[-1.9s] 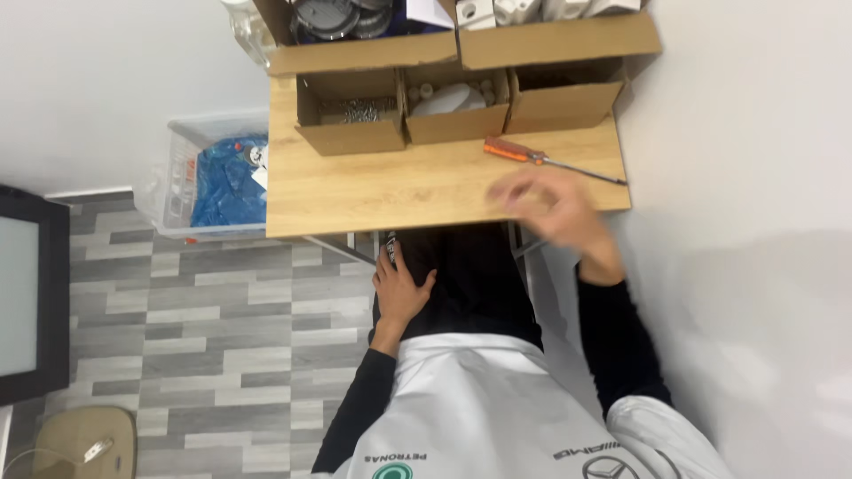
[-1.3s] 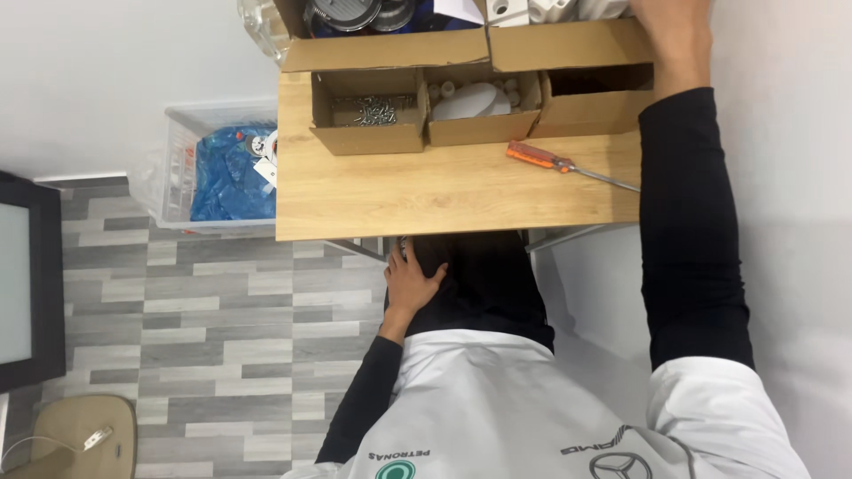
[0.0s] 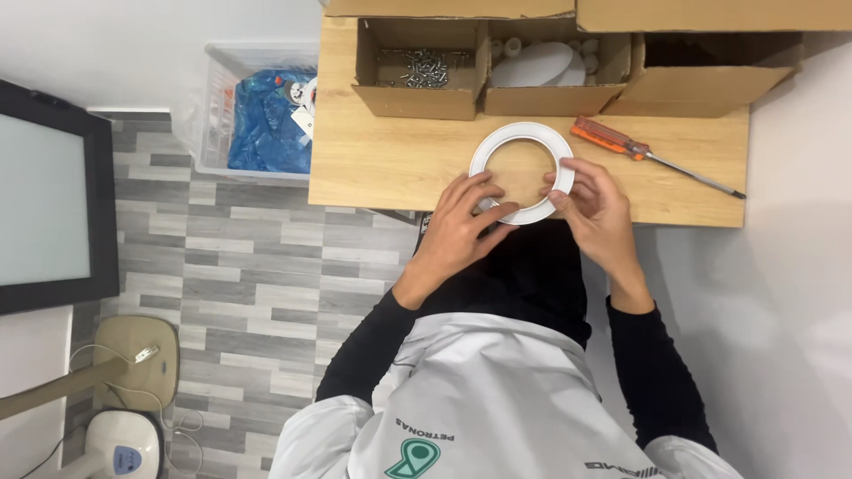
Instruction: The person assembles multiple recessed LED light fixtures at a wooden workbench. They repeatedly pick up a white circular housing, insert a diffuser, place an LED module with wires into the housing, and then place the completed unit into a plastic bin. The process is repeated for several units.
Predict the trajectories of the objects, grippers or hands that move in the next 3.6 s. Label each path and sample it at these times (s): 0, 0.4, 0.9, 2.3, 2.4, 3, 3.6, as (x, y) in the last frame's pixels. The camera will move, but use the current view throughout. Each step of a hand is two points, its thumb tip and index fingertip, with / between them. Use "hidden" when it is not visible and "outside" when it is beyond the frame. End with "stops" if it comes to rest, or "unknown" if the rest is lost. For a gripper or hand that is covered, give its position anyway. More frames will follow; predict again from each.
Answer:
small frosted diffuser disc: (531, 65) (531, 65) (546, 69) (597, 95) (607, 107) (522, 176) (522, 173)
left hand: (516, 225)/(517, 207) (516, 223)/(516, 206) (515, 224)/(514, 207) (514, 228)/(509, 200) (512, 226)/(504, 190) (532, 217)/(531, 147) (517, 216)/(512, 154)
right hand: (549, 195)/(563, 161) (561, 145)/(572, 119) (521, 55)/(547, 57) (611, 114)/(624, 109) (616, 131)/(633, 130) (548, 198)/(553, 191) (609, 164)/(604, 149)

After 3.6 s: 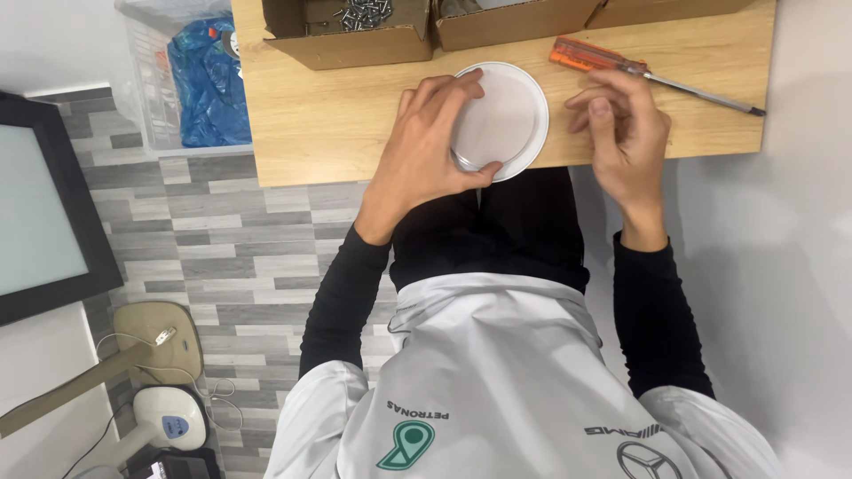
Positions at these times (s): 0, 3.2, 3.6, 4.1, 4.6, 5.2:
small white ring housing: (497, 121) (482, 147) (482, 147) (482, 147) (485, 135) (486, 129)
small frosted diffuser disc: (495, 120) (466, 209) (466, 209) hidden hidden hidden
grey LED module with white driver: hidden (248, 134) (439, 130) (483, 113) (489, 121) (490, 122)
left hand: (495, 173)/(479, 100) (325, 238)/(160, 89) (443, 214)/(422, 58) (484, 177)/(487, 58) (480, 174)/(491, 71) (475, 176)/(490, 75)
right hand: (598, 98)/(592, 78) (596, 100)/(580, 100) (581, 110)/(569, 58) (507, 104)/(516, 72) (513, 113)/(522, 84) (511, 118)/(522, 87)

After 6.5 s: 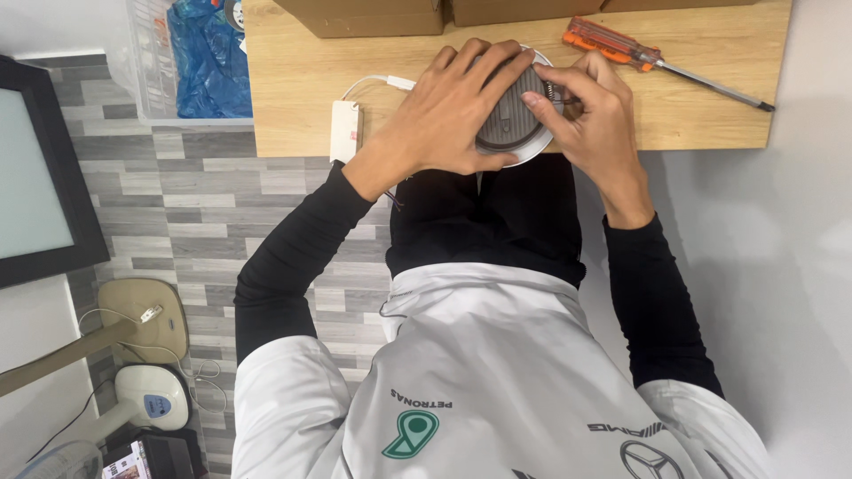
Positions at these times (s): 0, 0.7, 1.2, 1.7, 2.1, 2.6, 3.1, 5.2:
small white ring housing: (505, 106) (507, 106) (509, 105) (529, 122) (586, 253) (567, 244) (548, 232) (180, 41)
grey LED module with white driver: (506, 106) (508, 107) (510, 105) (516, 115) (542, 238) (538, 230) (526, 223) hidden
left hand: (519, 156)/(529, 57) (527, 148)/(526, 64) (537, 146)/(532, 59) (542, 164)/(546, 72) (575, 296)/(568, 187) (558, 282)/(548, 172) (545, 277)/(530, 163) (189, 36)/(195, 37)
right hand: (526, 96)/(537, 68) (528, 95)/(537, 72) (527, 96)/(540, 73) (599, 116)/(589, 72) (595, 336)/(615, 157) (599, 294)/(578, 127) (580, 268)/(557, 123) (429, 149)/(457, 93)

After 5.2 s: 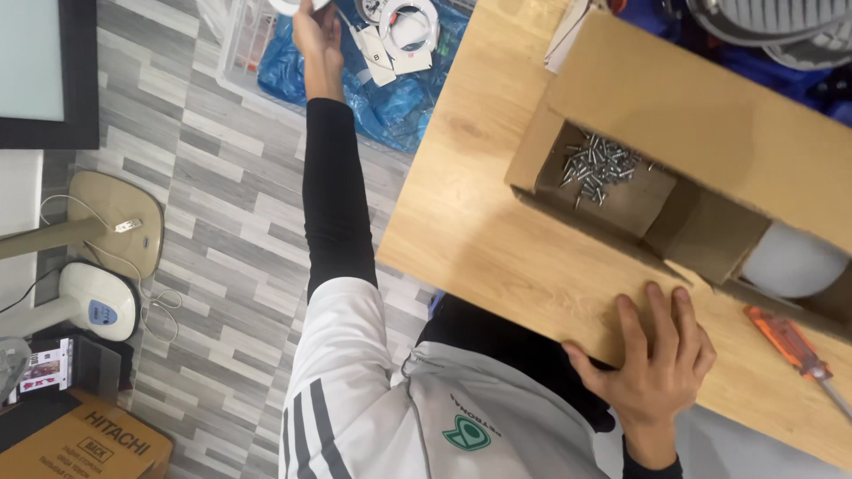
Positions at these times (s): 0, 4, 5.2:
small white ring housing: (296, 4) (365, 75) (365, 75)
left hand: outside/(310, 0) (542, 421)/(492, 369) (647, 409)/(648, 392)

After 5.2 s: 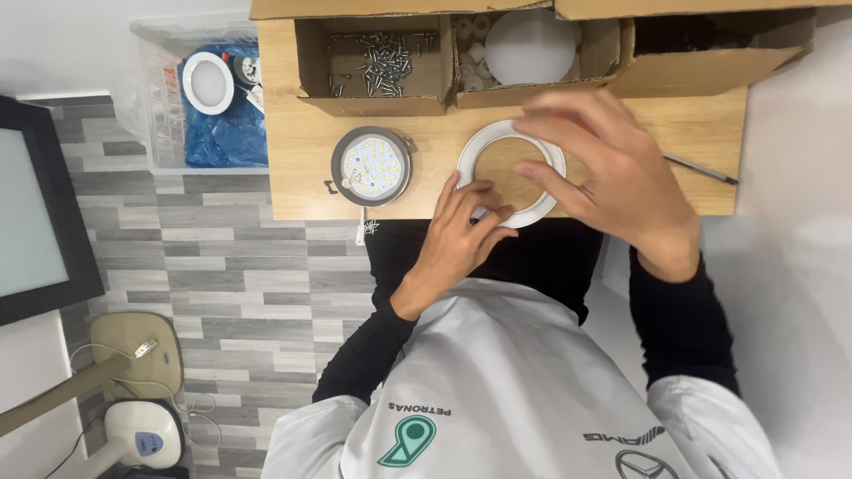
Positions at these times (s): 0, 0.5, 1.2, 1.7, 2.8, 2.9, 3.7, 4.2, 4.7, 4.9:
large frosted diffuser disc: (530, 48) (499, 49) (528, 37) (583, 131) (510, 171) (510, 172) (508, 170) (505, 172) (506, 164) (506, 164)
grey LED module with short connector: (371, 166) (371, 166) (371, 166) (371, 166) (371, 166) (371, 166) (371, 166) (374, 163) (464, 213) (504, 215)
left hand: (517, 228)/(507, 211) (516, 229)/(508, 210) (516, 229)/(507, 210) (517, 235)/(499, 202) (510, 212)/(473, 165) (510, 212)/(473, 165) (510, 217)/(477, 166) (405, 198)/(357, 146) (472, 262)/(436, 179) (472, 253)/(458, 187)
right hand: (516, 162)/(515, 125) (456, 74)/(468, 85) (557, 35)/(547, 40) (611, 118)/(647, 91) (521, 170)/(537, 136) (517, 170)/(536, 133) (488, 193)/(495, 156) (504, 176)/(510, 156) (495, 217)/(506, 200) (518, 226)/(545, 190)

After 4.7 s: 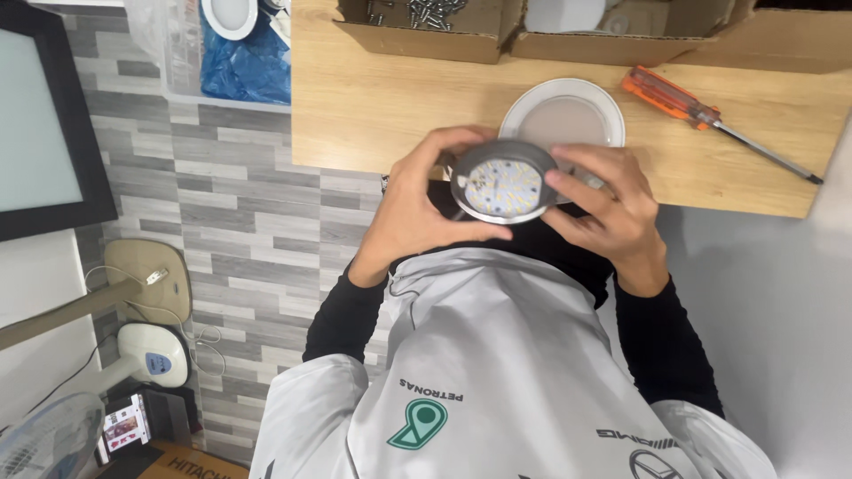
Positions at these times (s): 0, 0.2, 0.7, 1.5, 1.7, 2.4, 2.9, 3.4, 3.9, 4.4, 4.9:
grey LED module with short connector: (505, 182) (551, 189) (584, 151) (570, 140) (569, 140) (569, 140) (567, 139) (569, 139) stops
left hand: (510, 238)/(483, 139) (513, 229)/(508, 151) (541, 184)/(523, 142) (534, 170)/(531, 123) (534, 170)/(531, 124) (539, 166)/(531, 127) (538, 166)/(530, 124) (576, 191)/(581, 121) (589, 191)/(608, 107) (606, 192)/(613, 105) (598, 190)/(613, 104)
right hand: (539, 190)/(557, 173) (564, 203)/(603, 167) (620, 150)/(651, 117) (594, 143)/(609, 109) (593, 145)/(609, 111) (591, 146)/(607, 112) (590, 144)/(607, 112) (586, 144)/(608, 113) (586, 146)/(609, 118) stops

